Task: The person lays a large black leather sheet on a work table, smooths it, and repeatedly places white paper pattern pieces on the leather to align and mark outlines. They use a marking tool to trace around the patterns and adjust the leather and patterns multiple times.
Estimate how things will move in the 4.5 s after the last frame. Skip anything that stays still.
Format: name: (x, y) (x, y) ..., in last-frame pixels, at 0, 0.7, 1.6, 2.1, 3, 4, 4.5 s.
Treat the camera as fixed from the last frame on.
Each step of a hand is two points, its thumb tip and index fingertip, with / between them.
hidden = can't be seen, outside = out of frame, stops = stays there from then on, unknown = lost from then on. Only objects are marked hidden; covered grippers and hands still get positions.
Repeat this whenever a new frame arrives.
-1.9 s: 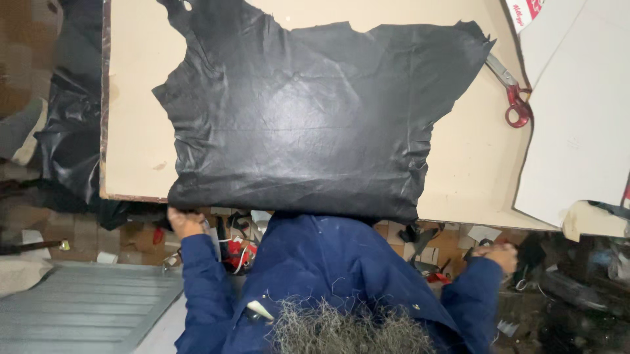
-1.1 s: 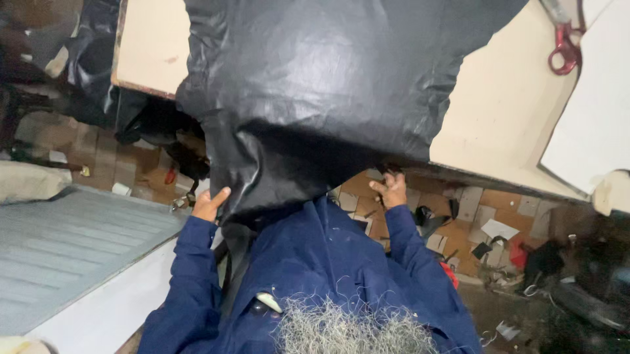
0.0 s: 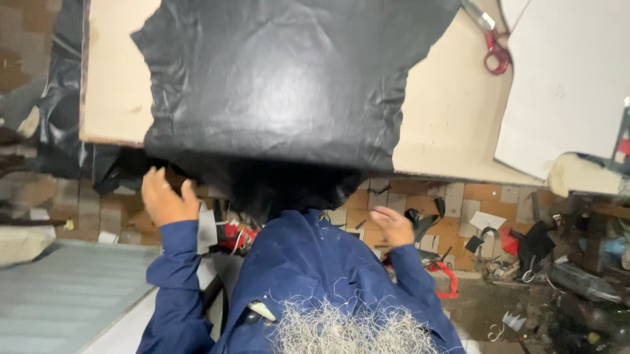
white pattern marked M: hidden hidden hidden hidden (440, 58) outside outside
stack of large curved white patterns: (566, 84) (566, 84) (539, 33) (573, 62) (573, 62) outside outside
left hand: (188, 184)/(162, 170) (304, 158)/(295, 134) (283, 159)/(281, 143) (286, 157)/(284, 148) (304, 128)/(287, 106) outside (519, 125)/(540, 113)
right hand: (376, 217)/(377, 212) (507, 70)/(509, 66) outside unknown

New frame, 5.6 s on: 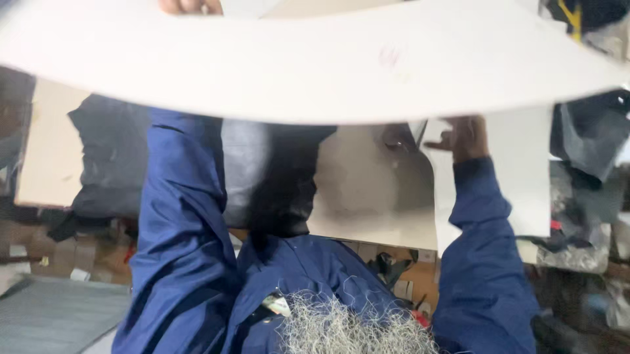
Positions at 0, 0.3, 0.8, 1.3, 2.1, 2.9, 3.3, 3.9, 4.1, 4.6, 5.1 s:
rectangular white pattern with red scribble: (314, 164) (270, 173) (303, 192) (320, 205) (273, 147) (252, 132) (271, 189) (285, 103) (274, 109) (273, 158) (273, 155)
stack of large curved white patterns: (507, 167) (467, 133) stops
right hand: (461, 99)/(442, 99) (420, 156)/(386, 153) (400, 201)/(403, 199) (417, 238)/(424, 229) (373, 188)/(381, 184) (345, 207)/(347, 189) (393, 184)/(394, 179) (434, 126)/(441, 123) (426, 163)/(420, 165) (297, 167)/(292, 160) (200, 159)/(193, 139)

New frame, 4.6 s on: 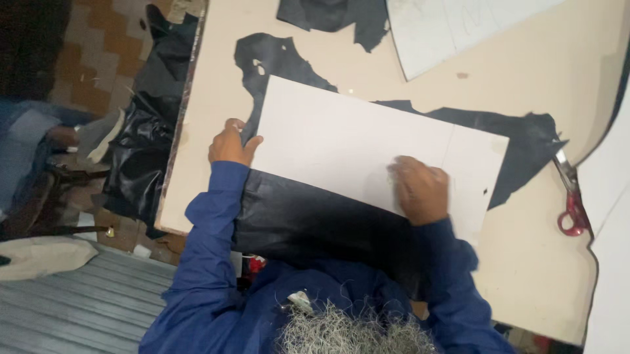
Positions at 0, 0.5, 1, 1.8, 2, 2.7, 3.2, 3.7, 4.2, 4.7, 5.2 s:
rectangular white pattern with red scribble: (374, 157) (374, 154) (380, 158) (384, 159) (384, 159) (385, 160) (389, 166) (392, 164) (402, 147) (422, 149) (406, 145)
left hand: (257, 139)/(238, 124) (241, 125)/(234, 133) (237, 134)/(232, 131) (262, 111)/(243, 114) (259, 151)/(236, 151) (323, 140)/(314, 112) (340, 143)/(329, 108) (344, 134)/(333, 98) (342, 127)/(332, 99) (339, 126)/(327, 97) (347, 124)/(337, 97)
right hand: (400, 173)/(397, 165) (296, 141)/(295, 119) (299, 142)/(297, 119) (294, 154)/(290, 123) (295, 152)/(291, 122) (394, 158)/(395, 148) (472, 197)/(500, 189) (474, 193)/(503, 184) (492, 237)/(500, 231) (492, 236)/(503, 235) (503, 238)/(503, 244)

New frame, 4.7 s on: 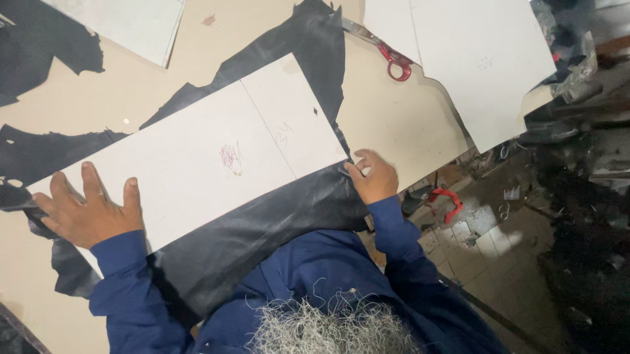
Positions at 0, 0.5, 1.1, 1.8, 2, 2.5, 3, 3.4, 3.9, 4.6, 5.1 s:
large black leather sheet: (246, 226) (246, 226) (246, 226) (198, 255) (201, 252) (200, 256) (201, 257) (202, 262) (192, 257) (169, 171) (126, 228)
rectangular white pattern with red scribble: (197, 167) (201, 159) (201, 164) (201, 164) (201, 164) (201, 164) (201, 164) (201, 164) (196, 170) (451, 23) (313, 66)
left hand: (132, 189)/(90, 175) (136, 181)/(98, 169) (312, 146)/(307, 112) (309, 151)/(303, 116) (307, 151)/(302, 116) (307, 151)/(301, 116) (306, 150)/(299, 116) (304, 151)/(297, 117) (290, 154)/(278, 121) (228, 134)/(174, 102) (296, 147)/(265, 103)
right hand: (347, 163)/(356, 154) (357, 157)/(363, 160) (357, 154)/(364, 159) (347, 150)/(359, 142) (354, 144)/(370, 141) (338, 137)/(340, 145) (350, 126)/(351, 142) (354, 161)/(362, 173) (334, 147)/(339, 139) (497, 110)/(495, 108) (474, 162)/(465, 158)

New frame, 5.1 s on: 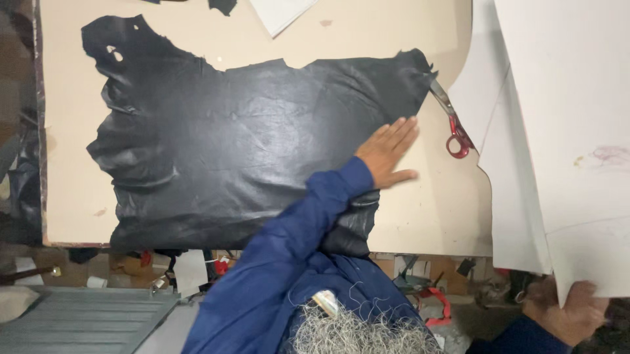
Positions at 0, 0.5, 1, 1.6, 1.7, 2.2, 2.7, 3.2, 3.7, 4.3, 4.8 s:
large black leather sheet: (251, 152) (235, 152) (241, 152) (244, 157) (245, 155) (259, 176) (255, 178) (245, 173) (241, 170) (234, 161) (233, 178)
rectangular white pattern with red scribble: (581, 128) (558, 122) (567, 124) (574, 135) (573, 138) (570, 152) (565, 151) (585, 145) (578, 136) (532, 113) (532, 113)
left hand: (416, 170)/(411, 120) (363, 102)/(354, 53) (335, 162)/(331, 121) (337, 137)/(330, 97) (334, 132)/(323, 89) (321, 136)/(322, 118) (324, 116)/(324, 84) (311, 157)/(279, 117) (419, 158)/(412, 109) (302, 131)/(307, 127) (294, 137)/(292, 122)
right hand: (585, 283)/(568, 273) (581, 284)/(574, 276) (555, 283)/(539, 284) (563, 291)/(563, 289) (564, 296)/(558, 291) (570, 299)/(553, 296) (575, 299)/(562, 300) (571, 291)/(564, 285) (562, 285)/(544, 286) (529, 242)/(547, 236) (330, 151)/(315, 138)

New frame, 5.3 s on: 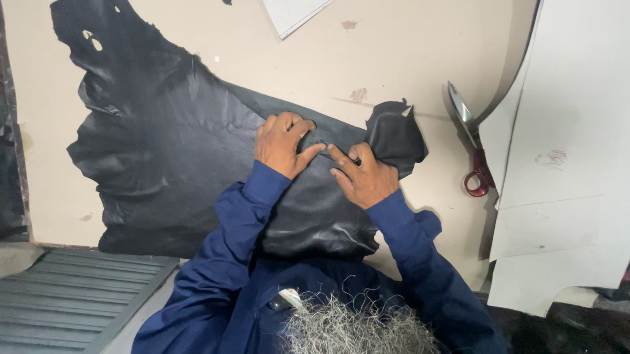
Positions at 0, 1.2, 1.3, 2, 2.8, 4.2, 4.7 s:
large black leather sheet: (236, 167) (237, 153) (239, 150) (252, 142) (267, 169) (265, 176) (223, 223)
rectangular white pattern with red scribble: (561, 128) (561, 128) (561, 128) (561, 128) (561, 128) (575, 151) (359, 136)
left hand: (324, 147)/(313, 127) (298, 99)/(291, 99) (292, 93)/(282, 91) (315, 90)/(316, 78) (378, 150)/(349, 89) (269, 152)/(241, 110) (124, 122)/(112, 106)
right hand: (334, 172)/(332, 150) (338, 164)/(336, 144) (340, 162)/(338, 140) (403, 104)/(422, 100) (506, 208)/(516, 210) (565, 212)/(555, 209) (470, 214)/(465, 211)

